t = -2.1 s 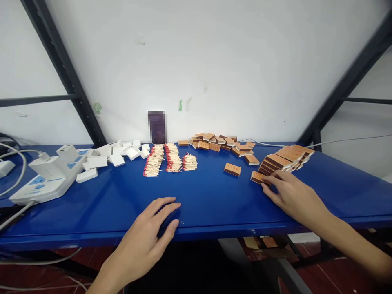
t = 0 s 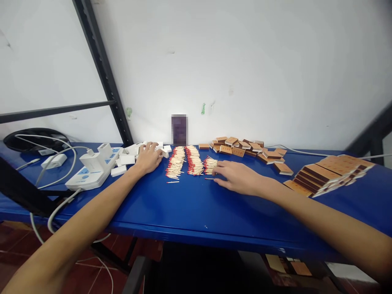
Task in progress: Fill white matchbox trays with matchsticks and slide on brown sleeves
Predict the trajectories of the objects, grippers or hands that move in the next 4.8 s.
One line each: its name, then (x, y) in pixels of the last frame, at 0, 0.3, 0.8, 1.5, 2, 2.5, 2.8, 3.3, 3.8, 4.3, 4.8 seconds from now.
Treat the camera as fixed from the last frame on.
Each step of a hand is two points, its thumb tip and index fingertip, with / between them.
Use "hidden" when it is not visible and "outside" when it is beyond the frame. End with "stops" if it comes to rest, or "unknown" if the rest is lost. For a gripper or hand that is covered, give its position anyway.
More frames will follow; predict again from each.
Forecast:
white matchbox tray: hidden hidden hidden (205, 213) (205, 213) (201, 209) (200, 199) stops
red-tipped matchstick: (210, 179) (210, 179) (213, 180) (213, 179) (201, 201) (200, 214) hidden hidden hidden hidden hidden
red-tipped matchstick: (173, 182) (173, 182) (173, 182) (173, 182) (173, 182) (181, 186) hidden hidden hidden hidden hidden
left hand: (162, 157)/(162, 156) (160, 155)/(160, 155) (197, 196)/(194, 198) (199, 184)/(205, 164) (164, 173)/(166, 168) (177, 185)/(174, 189) (197, 196)/(192, 197) (170, 176)/(170, 177) (172, 181)/(173, 181) (174, 183)/(175, 181) (172, 178)/(173, 181)
right hand: (216, 179)/(216, 178) (212, 178)/(215, 183) (217, 179)/(218, 182) (217, 178)/(219, 181) (208, 202)/(210, 204) (206, 218)/(200, 202) (207, 188)/(208, 183) (205, 172)/(204, 173) (201, 172)/(202, 174) (203, 176)/(205, 177) (204, 200)/(207, 204)

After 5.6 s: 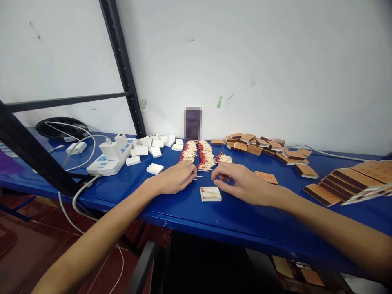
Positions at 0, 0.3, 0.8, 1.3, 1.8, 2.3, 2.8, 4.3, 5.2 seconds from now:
left hand: (198, 176)/(195, 180) (208, 180)/(206, 183) (194, 179)/(189, 182) (200, 180)/(197, 184) (197, 173)/(195, 174) (185, 168)/(181, 170) (189, 172)/(185, 175) (189, 173)/(186, 177) (183, 166)/(181, 167)
right hand: (216, 181)/(215, 184) (221, 177)/(219, 179) (214, 203)/(202, 192) (215, 201)/(209, 189) (213, 203)/(209, 186) (212, 172)/(211, 172) (212, 169)/(213, 173) (219, 191)/(220, 194) (232, 176)/(235, 182)

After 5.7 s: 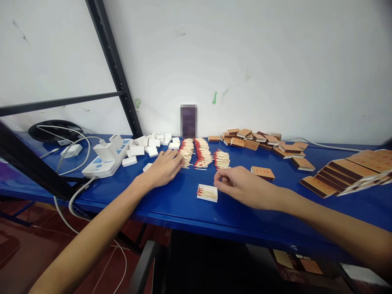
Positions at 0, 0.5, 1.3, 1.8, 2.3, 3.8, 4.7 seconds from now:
left hand: (183, 165)/(181, 168) (198, 170)/(196, 170) (199, 167)/(195, 168) (198, 176)/(199, 176) (180, 165)/(176, 170) (181, 164)/(178, 162) (186, 166)/(185, 167)
right hand: (218, 180)/(223, 188) (226, 172)/(229, 177) (217, 176)/(219, 180) (223, 170)/(228, 177) (220, 166)/(223, 171) (223, 176)/(229, 183) (223, 177)/(227, 183)

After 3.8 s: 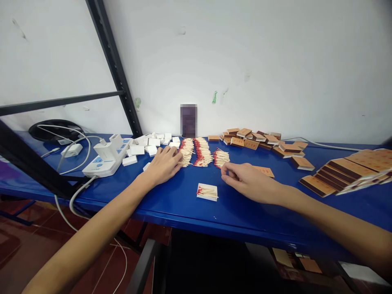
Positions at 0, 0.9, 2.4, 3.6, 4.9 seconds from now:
left hand: (182, 164)/(179, 162) (186, 165)/(185, 166) (204, 189)/(210, 187) (181, 166)/(178, 168) (193, 181)/(191, 183)
right hand: (224, 176)/(229, 182) (223, 177)/(227, 183) (213, 191)/(207, 188) (221, 173)/(225, 179) (215, 180)/(215, 181)

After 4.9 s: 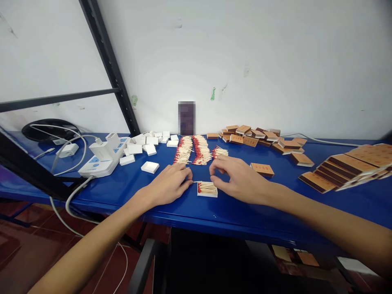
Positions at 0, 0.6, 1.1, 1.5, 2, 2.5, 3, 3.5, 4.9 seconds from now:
white matchbox tray: (207, 189) (207, 189) (207, 189) (207, 189) (207, 189) (207, 189) (207, 189) (207, 189) (218, 190)
left hand: (192, 179)/(189, 182) (174, 158)/(178, 158) (182, 160)/(182, 163) (218, 192)/(218, 194) (176, 170)/(175, 172) (194, 176)/(192, 179) (177, 165)/(174, 168) (205, 189)/(203, 193) (207, 182)/(203, 186)
right hand: (213, 178)/(214, 179) (210, 179)/(213, 182) (198, 170)/(194, 170) (195, 174)/(190, 171) (198, 169)/(202, 173) (217, 157)/(220, 162) (191, 164)/(191, 167) (199, 164)/(202, 168) (219, 184)/(214, 181)

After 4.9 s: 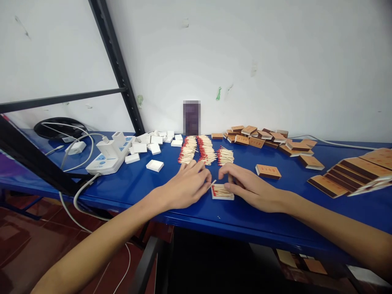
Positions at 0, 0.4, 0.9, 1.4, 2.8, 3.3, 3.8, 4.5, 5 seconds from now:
left hand: (211, 182)/(207, 186) (212, 189)/(208, 189) (217, 187)/(213, 191) (211, 178)/(207, 178) (203, 163)/(198, 165) (218, 179)/(213, 182) (212, 169)/(205, 167) (217, 182)/(210, 186) (203, 163)/(200, 166)
right hand: (223, 185)/(218, 182) (233, 191)/(226, 184) (228, 196)/(221, 177) (232, 172)/(231, 170) (231, 170)/(229, 170) (228, 167)/(231, 171) (225, 178)/(230, 186) (227, 167)/(230, 171) (226, 178)/(230, 182)

